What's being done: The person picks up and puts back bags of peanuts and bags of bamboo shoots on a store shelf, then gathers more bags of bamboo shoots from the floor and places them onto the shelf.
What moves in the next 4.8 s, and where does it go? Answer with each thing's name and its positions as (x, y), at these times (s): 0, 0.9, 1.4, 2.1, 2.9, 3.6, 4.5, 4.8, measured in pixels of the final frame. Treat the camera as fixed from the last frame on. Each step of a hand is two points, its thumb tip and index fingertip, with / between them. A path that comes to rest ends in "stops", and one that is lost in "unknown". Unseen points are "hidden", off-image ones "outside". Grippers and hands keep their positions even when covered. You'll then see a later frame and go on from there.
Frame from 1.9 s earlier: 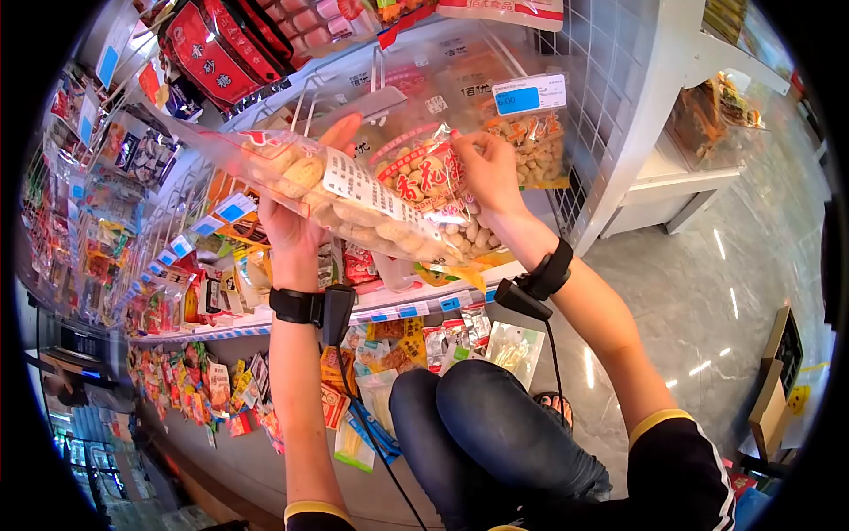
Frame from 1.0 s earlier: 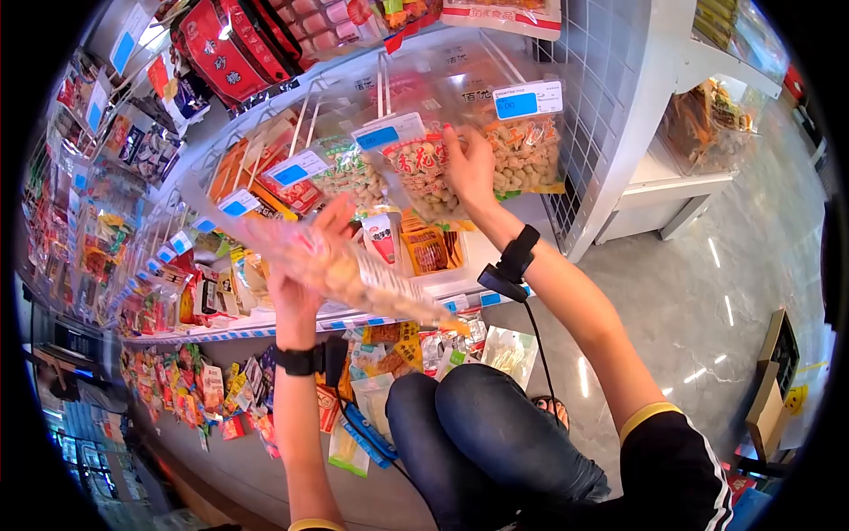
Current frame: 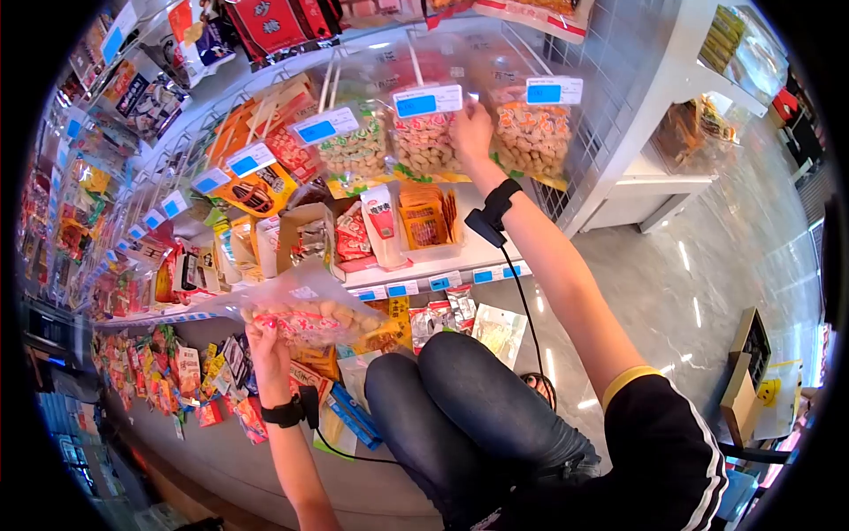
clear peanut bag with red label: (302, 316) (327, 285) hidden hidden (498, 143) (461, 129) (444, 130) (447, 134)
clear peanut bag with red label: (427, 138) (424, 121) stops
left hand: (268, 326)/(260, 310) (301, 308)/(300, 305) (135, 261)/(155, 243) outside/(288, 44) (386, 100)/(375, 101) (382, 87)/(393, 93) stops
right hand: (459, 97)/(463, 104) (510, 145)/(505, 172) unknown

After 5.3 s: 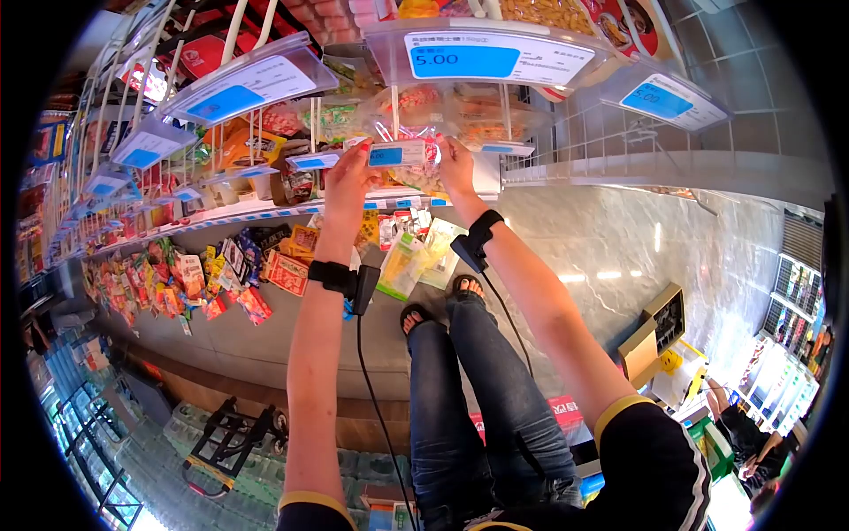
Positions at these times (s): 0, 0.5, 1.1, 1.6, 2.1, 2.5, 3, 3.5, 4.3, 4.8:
clear peanut bag with red label: (411, 159) (410, 118) stops
green and white bamboo shoot bag: (402, 265) (402, 265) (402, 265) (402, 265) (402, 265) (402, 265) (402, 265) (402, 265) (403, 263) (377, 268)
left hand: (360, 151)/(368, 144) (344, 204)/(351, 193) (270, 334)/(278, 317) (167, 443)/(171, 422) unknown
right hand: (438, 138)/(436, 147) (435, 108)/(440, 111) (470, 249)/(473, 245) outside/(580, 530) unknown

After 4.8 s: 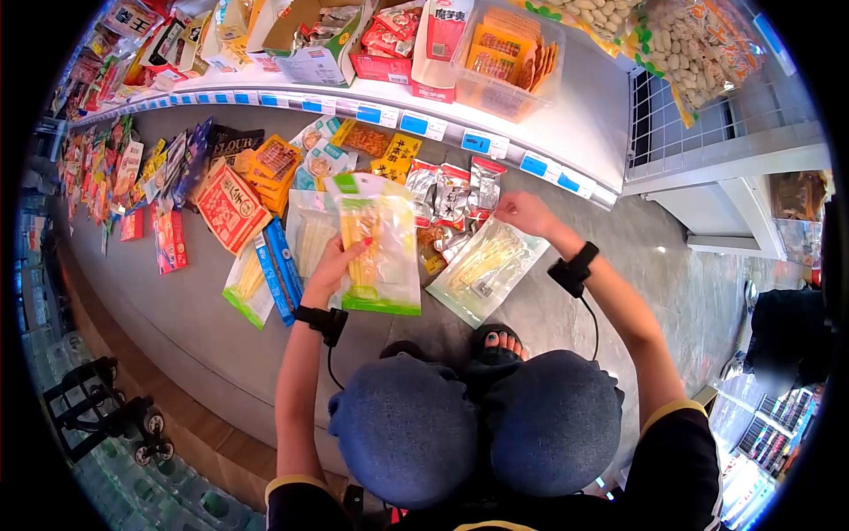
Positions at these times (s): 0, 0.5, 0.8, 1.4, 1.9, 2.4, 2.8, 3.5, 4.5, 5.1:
green and white bamboo shoot bag: (378, 247) (395, 246) (411, 248) (387, 247) (393, 243) (407, 244) (425, 237) (442, 230) (305, 242) (372, 214)
green and white bamboo shoot bag: (487, 269) (487, 271) (488, 273) (491, 244) (477, 231) (435, 241) (447, 236) (457, 227) (333, 222) (397, 202)
green and white bamboo shoot bag: (313, 236) (313, 236) (313, 236) (313, 236) (313, 236) (313, 236) (313, 236) (315, 233) (272, 241) (337, 220)
left hand: (368, 243)/(372, 234) (389, 245)/(391, 238) (400, 253)/(393, 240) (371, 252)/(368, 240) (368, 243)/(373, 230) (408, 240)/(406, 218) (418, 247)/(423, 232) (338, 248)/(308, 224) (314, 245)/(302, 210) (250, 256)/(254, 245)
right hand: (497, 215)/(501, 212) (485, 220)/(487, 217) (476, 248)/(471, 226) (501, 236)/(503, 224) (497, 235)/(488, 225) (467, 264)/(456, 264) (449, 244)/(454, 215) (454, 235)/(460, 216) (327, 237)/(326, 200) (399, 214)/(398, 193)

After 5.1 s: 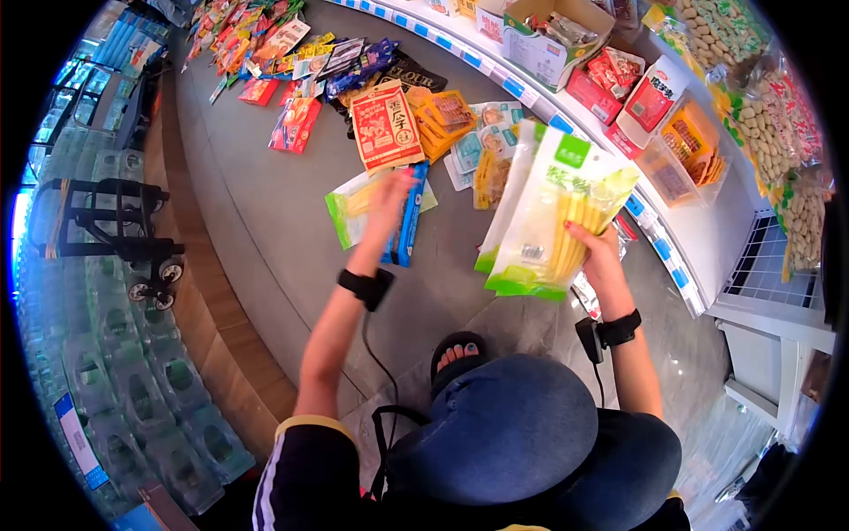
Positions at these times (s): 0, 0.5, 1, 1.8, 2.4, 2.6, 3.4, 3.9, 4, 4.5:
green and white bamboo shoot bag: (547, 212) (542, 211) (546, 212) (577, 224) (568, 235) (594, 235) (576, 226) (558, 241) (571, 233) (628, 248)
green and white bamboo shoot bag: (564, 215) (556, 214) (556, 215) (589, 228) (602, 248) (632, 255) (618, 253) (567, 242) (585, 235) (642, 254)
green and white bamboo shoot bag: (517, 199) (513, 198) (515, 200) (554, 187) (516, 212) (495, 210) (526, 203) (555, 240) (571, 233) (631, 249)
green and white bamboo shoot bag: (361, 206) (372, 207) (362, 229) (497, 214) (463, 231) (432, 238) (482, 228) (540, 238) (555, 233) (616, 243)
left hand: (406, 180)/(410, 173) (372, 210)/(355, 180) (361, 228)/(362, 215) (480, 223)/(490, 203) (451, 231)/(470, 217) (434, 221)/(453, 210) (465, 230)/(486, 216) (549, 253)/(553, 236) (556, 243)/(556, 220) (616, 245)/(616, 211)
right hand: (571, 226)/(574, 208) (561, 224)/(566, 202) (560, 223)/(563, 202) (591, 236)/(586, 218) (623, 241)/(600, 225) (643, 242)/(624, 222) (636, 243)/(617, 225) (570, 237)/(571, 225) (587, 235)/(586, 219) (637, 256)/(640, 236)

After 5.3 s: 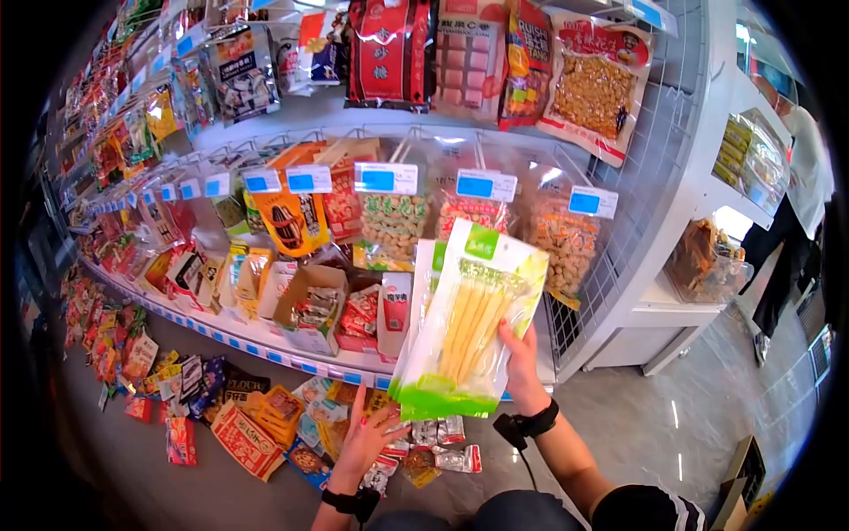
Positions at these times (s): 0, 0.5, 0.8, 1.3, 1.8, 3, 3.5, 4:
green and white bamboo shoot bag: (458, 325) (489, 273) (427, 363) (210, 257) hidden hidden hidden hidden
green and white bamboo shoot bag: (464, 323) (496, 269) (436, 362) (231, 244) hidden hidden hidden hidden
green and white bamboo shoot bag: (427, 319) (454, 263) (373, 363) (144, 287) hidden hidden hidden hidden
green and white bamboo shoot bag: (472, 320) (503, 265) (441, 358) (241, 235) hidden hidden hidden hidden
left hand: (362, 420)/(362, 387) (381, 368)/(386, 334) (410, 394)/(406, 381) (177, 319)/(216, 316) unknown
right hand: (500, 329)/(503, 307) (535, 265)/(530, 254) (467, 353)/(460, 344) (277, 265)/(321, 168) unknown

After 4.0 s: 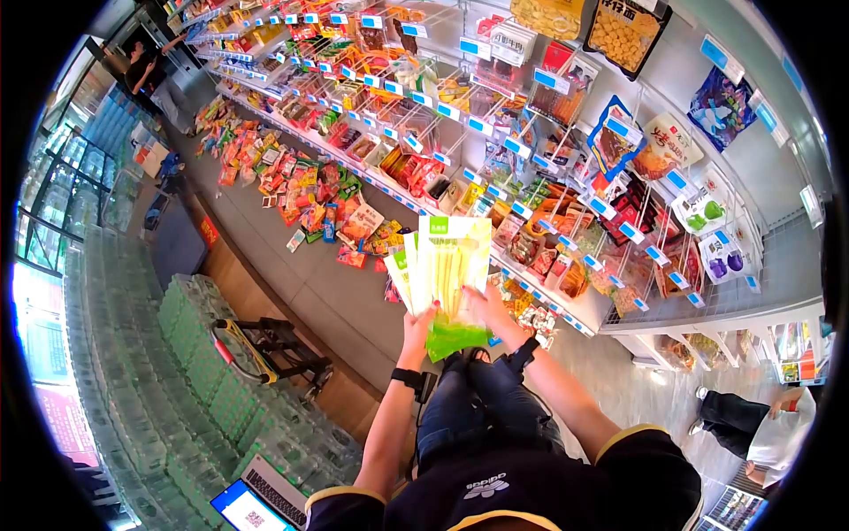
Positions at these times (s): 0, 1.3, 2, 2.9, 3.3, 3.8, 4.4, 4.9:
green and white bamboo shoot bag: (434, 288) (590, 310) (396, 243) (411, 178) (340, 149) (337, 135) (356, 130) (369, 110)
green and white bamboo shoot bag: (447, 285) (601, 317) (411, 245) (421, 180) (354, 145) (346, 133) (364, 131) (375, 110)
green and white bamboo shoot bag: (414, 292) (573, 300) (371, 242) (389, 173) (322, 151) (325, 135) (349, 125) (361, 106)
green and white bamboo shoot bag: (454, 284) (607, 321) (419, 244) (429, 179) (361, 142) (353, 131) (368, 131) (376, 141)
left hand: (436, 307)/(434, 301) (578, 331)/(584, 317) (388, 266)/(392, 252) (381, 188)/(391, 184) (330, 158)/(337, 162) (332, 141)/(338, 147) (347, 127)/(354, 130) (360, 105)/(366, 107)
right hand: (462, 292)/(464, 287) (604, 339)/(601, 332) (439, 252)/(443, 247) (445, 187)/(448, 188) (369, 137)/(374, 136) (359, 118)/(361, 123) (376, 134)/(382, 134) (382, 143)/(387, 143)

